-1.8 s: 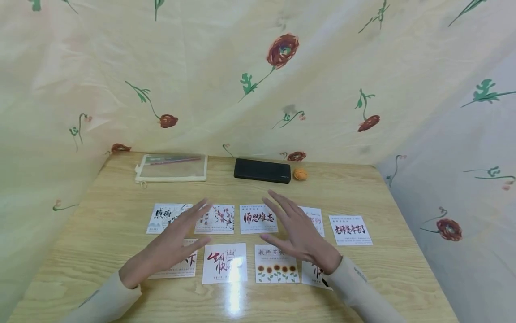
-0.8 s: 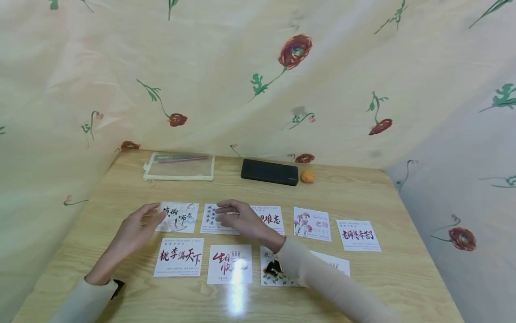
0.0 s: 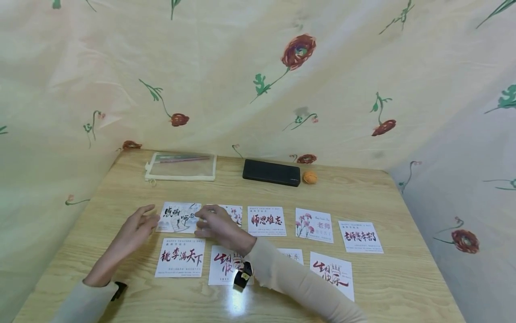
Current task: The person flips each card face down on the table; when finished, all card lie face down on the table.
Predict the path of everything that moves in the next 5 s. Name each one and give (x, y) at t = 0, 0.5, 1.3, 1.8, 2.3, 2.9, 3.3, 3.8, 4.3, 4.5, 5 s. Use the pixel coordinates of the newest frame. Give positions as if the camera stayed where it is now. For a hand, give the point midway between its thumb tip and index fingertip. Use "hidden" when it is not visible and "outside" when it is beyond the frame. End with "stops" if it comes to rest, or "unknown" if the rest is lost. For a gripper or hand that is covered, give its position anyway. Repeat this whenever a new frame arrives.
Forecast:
left hand: (163, 209) (165, 209) (186, 212) (187, 207) (171, 204) (164, 215) (167, 217) (171, 211) (197, 212) (203, 212) (212, 215)
right hand: (207, 212) (207, 211) (201, 210) (196, 209) (200, 210) (205, 211) (207, 210) (213, 208) (242, 208) (251, 209) (258, 218)

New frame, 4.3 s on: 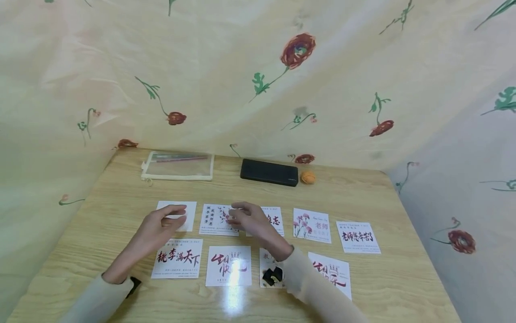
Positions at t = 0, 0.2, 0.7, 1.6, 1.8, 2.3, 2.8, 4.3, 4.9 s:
left hand: (194, 212) (201, 212) (210, 215) (214, 217) (215, 218) (215, 219) (221, 221) (209, 213) (210, 215)
right hand: (239, 208) (249, 209) (256, 218) (252, 219) (252, 217) (253, 214) (249, 210) stops

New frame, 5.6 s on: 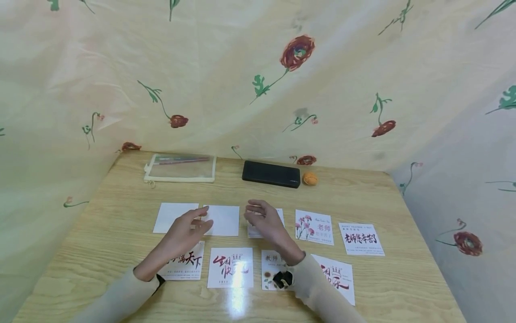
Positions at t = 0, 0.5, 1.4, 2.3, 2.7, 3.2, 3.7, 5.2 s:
left hand: (218, 215) (243, 219) (259, 221) (261, 218) (263, 220) (266, 223) stops
right hand: (256, 207) (278, 209) (298, 219) (295, 218) (292, 218) (296, 215) (293, 211) (296, 211)

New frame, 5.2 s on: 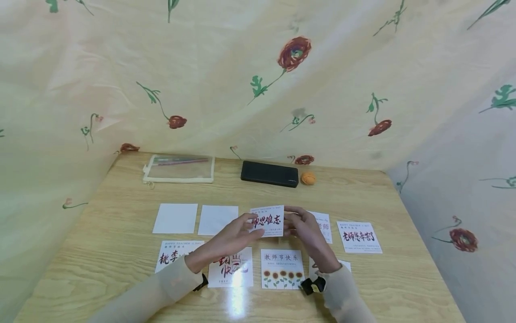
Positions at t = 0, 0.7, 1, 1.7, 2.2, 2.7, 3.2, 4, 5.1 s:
left hand: (269, 222) (273, 215) (267, 214) (258, 217) (258, 221) (260, 220) (274, 219) (303, 227) (309, 223)
right hand: (294, 210) (279, 215) (281, 215) (289, 216) (288, 216) (292, 214) (308, 215) (337, 224) (343, 225)

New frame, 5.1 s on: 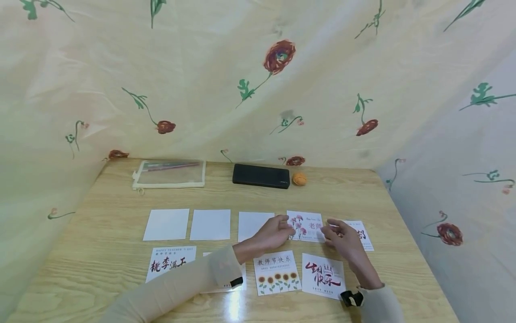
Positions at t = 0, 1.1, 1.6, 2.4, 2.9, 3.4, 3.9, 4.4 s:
left hand: (301, 223) (302, 222) (308, 219) (305, 213) (300, 211) (299, 217) (299, 225) (303, 226)
right hand: (334, 224) (335, 220) (323, 223) (311, 221) (319, 222) (325, 222) stops

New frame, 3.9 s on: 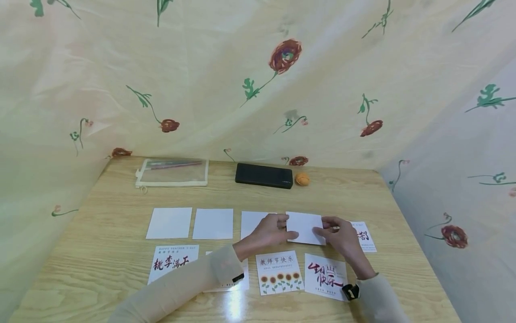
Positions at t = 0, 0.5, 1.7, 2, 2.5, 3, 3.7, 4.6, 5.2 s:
left hand: (302, 225) (306, 227) (343, 229) (351, 230) (350, 230) (353, 232) (355, 236) (357, 231) (353, 228)
right hand: (327, 224) (328, 223) (360, 231) (376, 234) (387, 231) (380, 232) (385, 232) (377, 228) (363, 229)

